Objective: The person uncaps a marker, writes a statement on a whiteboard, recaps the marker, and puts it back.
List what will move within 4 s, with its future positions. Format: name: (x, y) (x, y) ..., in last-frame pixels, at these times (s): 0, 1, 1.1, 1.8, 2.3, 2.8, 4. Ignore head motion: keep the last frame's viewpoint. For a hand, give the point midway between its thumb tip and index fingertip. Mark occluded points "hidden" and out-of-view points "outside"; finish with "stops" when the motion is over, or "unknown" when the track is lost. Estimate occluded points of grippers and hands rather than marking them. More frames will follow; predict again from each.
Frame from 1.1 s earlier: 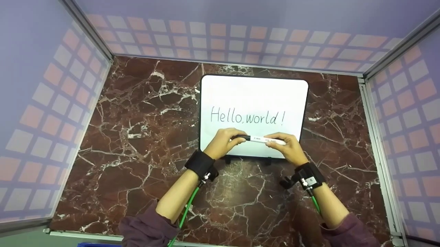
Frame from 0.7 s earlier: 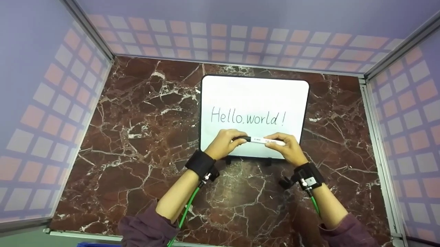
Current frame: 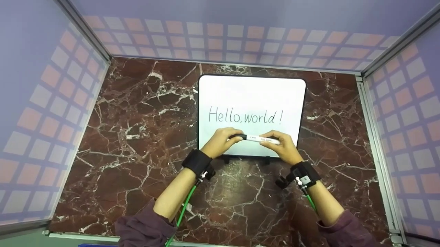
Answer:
white marker with black cap: (256, 139) (266, 129) (268, 127) (293, 113) (313, 109) (326, 114) (319, 137)
left hand: (242, 135) (234, 120) (231, 118) (204, 110) (189, 109) (183, 112) (179, 117)
right hand: (258, 138) (268, 130) (271, 128) (298, 116) (315, 114) (325, 118) (318, 142)

